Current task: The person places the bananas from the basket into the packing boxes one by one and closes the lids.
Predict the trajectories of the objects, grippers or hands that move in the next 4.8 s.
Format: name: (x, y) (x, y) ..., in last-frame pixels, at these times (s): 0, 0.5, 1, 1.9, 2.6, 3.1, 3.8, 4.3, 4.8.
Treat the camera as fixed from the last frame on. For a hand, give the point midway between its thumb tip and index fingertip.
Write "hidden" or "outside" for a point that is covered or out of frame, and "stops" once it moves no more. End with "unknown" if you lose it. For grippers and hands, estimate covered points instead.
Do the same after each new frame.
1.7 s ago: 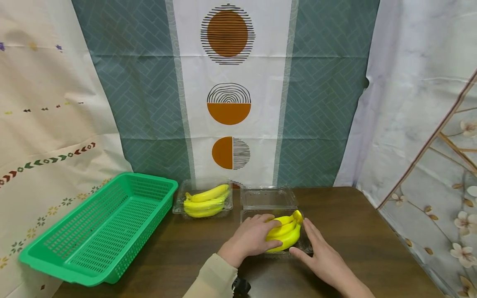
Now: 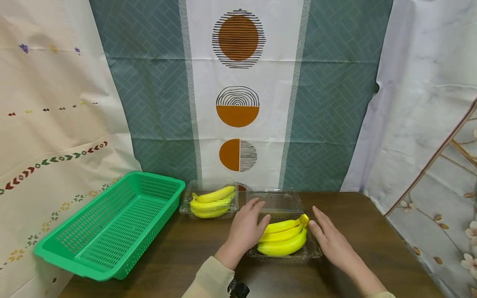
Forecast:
right hand: (310, 215) (310, 209) (310, 210) (305, 209) (308, 205) (310, 203) (311, 201) stops

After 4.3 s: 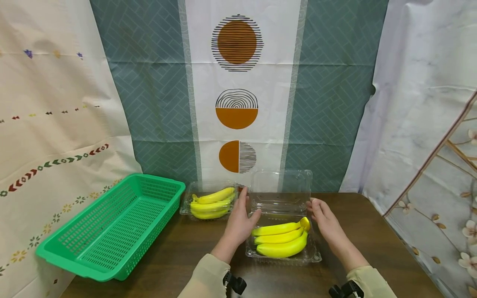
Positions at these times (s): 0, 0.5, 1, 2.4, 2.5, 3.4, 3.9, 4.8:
clear plastic clamshell box: (282, 219) (282, 220) (282, 222) (284, 228) stops
left hand: (251, 198) (251, 196) (251, 196) (250, 210) (251, 211) (252, 220) (252, 224) (253, 229)
right hand: (311, 200) (312, 199) (314, 200) (320, 212) (320, 212) (319, 221) (318, 223) (313, 228)

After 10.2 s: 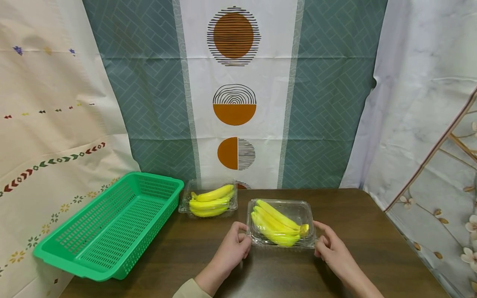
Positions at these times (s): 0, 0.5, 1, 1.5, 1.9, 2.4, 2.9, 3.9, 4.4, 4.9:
left hand: (248, 237) (247, 237) (247, 235) (246, 230) (247, 226) (257, 228) (265, 235) (268, 245) (267, 242) (266, 237)
right hand: (313, 233) (312, 233) (311, 231) (314, 227) (312, 225) (304, 232) (299, 242) (297, 246) (296, 243) (294, 237)

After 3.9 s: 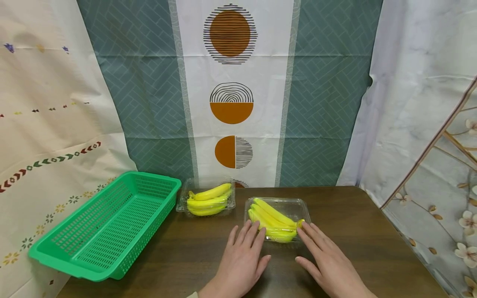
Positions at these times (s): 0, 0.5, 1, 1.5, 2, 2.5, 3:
bunch of yellow bananas: (274, 221) (273, 218) (272, 215) (271, 210) (270, 206) (269, 202) (267, 199)
clear plastic clamshell box: (277, 220) (276, 218) (275, 214) (274, 209) (272, 205) (271, 202) (270, 198)
left hand: (266, 243) (265, 240) (264, 235) (263, 228) (263, 224) (261, 219) (260, 215)
right hand: (294, 244) (294, 241) (292, 235) (290, 228) (289, 223) (287, 219) (285, 215)

